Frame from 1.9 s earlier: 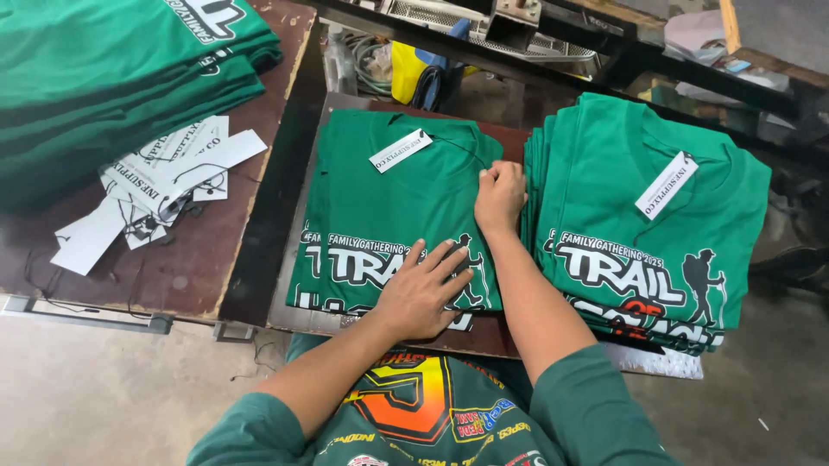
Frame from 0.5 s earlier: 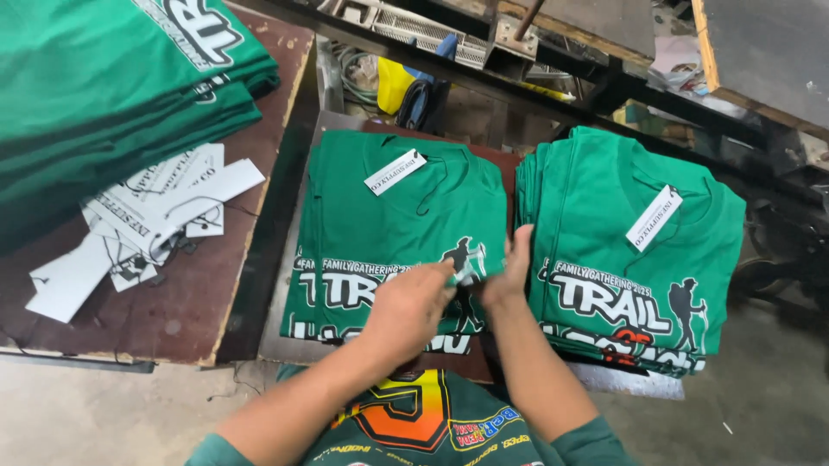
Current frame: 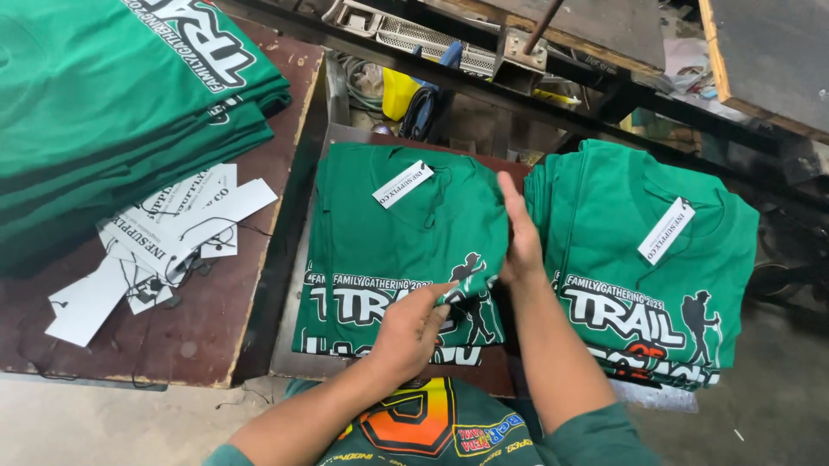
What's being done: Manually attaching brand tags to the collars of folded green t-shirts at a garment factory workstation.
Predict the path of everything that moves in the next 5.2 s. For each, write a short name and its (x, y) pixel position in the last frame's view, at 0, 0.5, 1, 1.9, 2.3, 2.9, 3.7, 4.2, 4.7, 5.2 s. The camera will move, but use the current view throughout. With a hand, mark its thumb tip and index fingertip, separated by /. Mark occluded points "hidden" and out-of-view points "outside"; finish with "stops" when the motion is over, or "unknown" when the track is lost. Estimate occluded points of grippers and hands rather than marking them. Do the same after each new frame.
folded green printed t-shirt: (414, 246) (410, 246) (413, 245) (423, 245) (432, 239) (419, 245) (663, 241) (679, 259) (676, 260) (674, 266)
white brand tag with black string: (403, 184) (403, 184) (403, 184) (403, 184) (403, 184) (403, 184) (654, 135) (659, 179) (671, 185) (682, 187)
left hand: (444, 307)/(453, 285) (454, 321)/(460, 308) (443, 355)/(454, 304) (450, 326)/(464, 301) (466, 318)/(473, 286) (439, 338)/(462, 305) (687, 361)/(724, 333) (611, 296)/(564, 251) (613, 309)/(568, 239) (668, 224)/(689, 195)
right hand: (509, 184)/(467, 181) (428, 214)/(430, 183) (445, 222)/(445, 196) (498, 223)/(517, 196) (528, 220)/(503, 229) (509, 220)/(490, 224) (659, 264)/(639, 257) (765, 222)/(736, 213) (773, 246)/(770, 226) (664, 252)/(671, 239)

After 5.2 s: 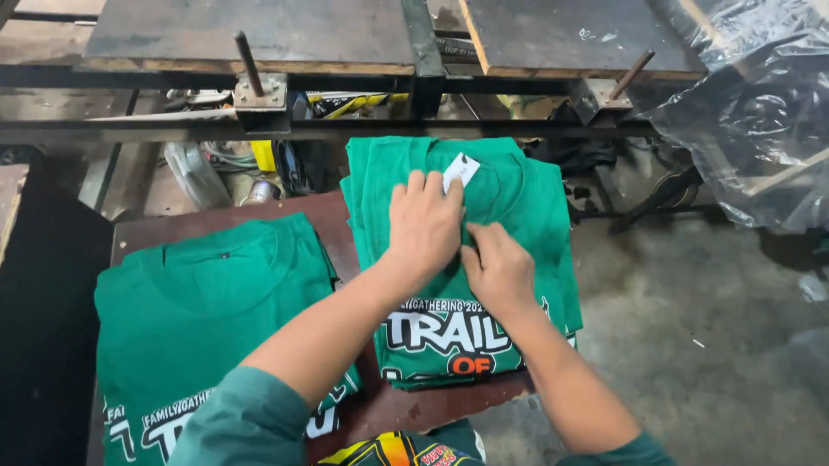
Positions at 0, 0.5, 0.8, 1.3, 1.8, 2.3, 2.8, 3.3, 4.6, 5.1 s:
folded green printed t-shirt: (469, 259) (433, 255) stops
white brand tag with black string: (459, 175) (461, 203) stops
white brand tag with black string: outside outside outside outside outside outside outside outside (162, 308) (152, 312)
left hand: (460, 214)/(458, 183) (456, 195)/(435, 163) (459, 216)/(428, 165) (434, 242)/(410, 186) (197, 264)/(202, 257) outside outside outside (128, 351)/(129, 315) (108, 359)/(105, 336)
right hand: (463, 245)/(465, 229) (497, 210)/(515, 178) (481, 209)/(496, 171) (487, 211)/(501, 175) (294, 214)/(277, 193) outside outside outside (253, 319)/(236, 303) (234, 334)/(226, 313)

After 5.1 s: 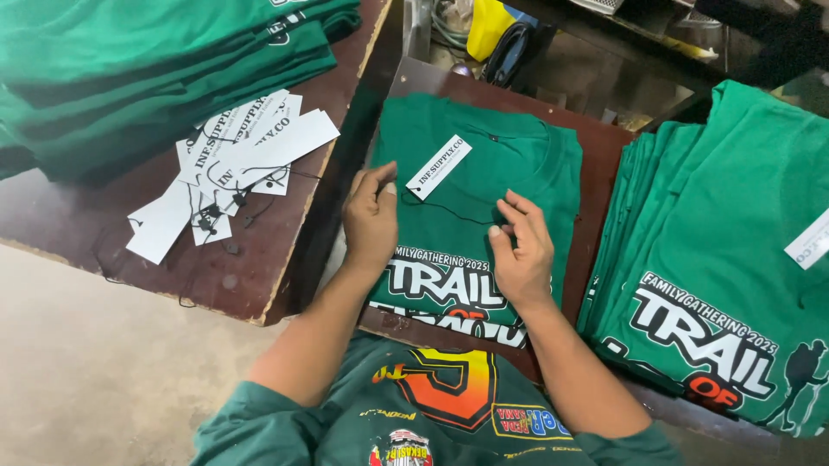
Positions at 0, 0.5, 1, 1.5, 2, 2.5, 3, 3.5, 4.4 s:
white brand tag with black string: (438, 166) (438, 152) (437, 153) (449, 162) (401, 146) (387, 170) (389, 165) stops
left hand: (387, 187)/(395, 167) (406, 171)/(409, 171) (405, 182)/(414, 178) (417, 189)/(421, 187) (379, 187)/(380, 183) (479, 232)/(483, 219) (469, 227)/(471, 224) (486, 168)/(483, 167) (480, 128)/(478, 126)
right hand: (496, 226)/(499, 203) (498, 224)/(501, 203) (429, 198)/(434, 183) (441, 202)/(443, 198) (479, 209)/(480, 204) (487, 231)/(482, 230) (486, 221)/(489, 217) (514, 156)/(513, 151) (501, 143)/(499, 136)

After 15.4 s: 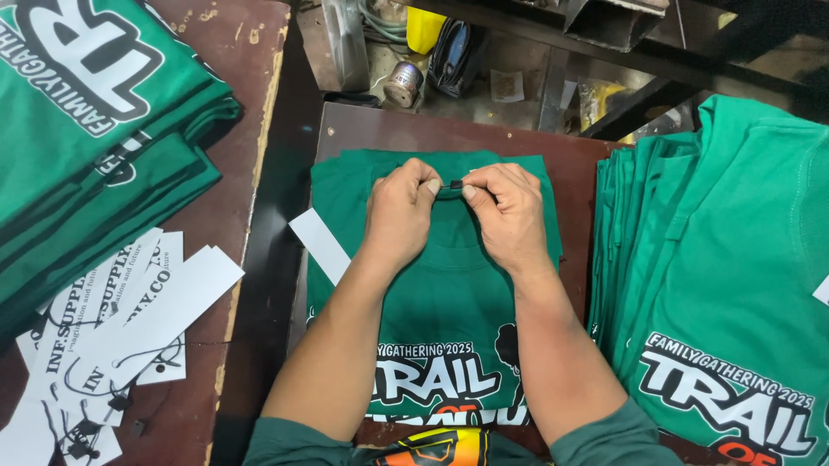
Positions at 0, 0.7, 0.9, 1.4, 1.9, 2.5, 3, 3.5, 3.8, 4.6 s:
right hand: (464, 184)/(465, 191) (464, 184)/(465, 191) (464, 184)/(464, 190) (464, 185)/(464, 191) (463, 184)/(464, 189) (453, 189)/(456, 192) (449, 193)/(457, 203) stops

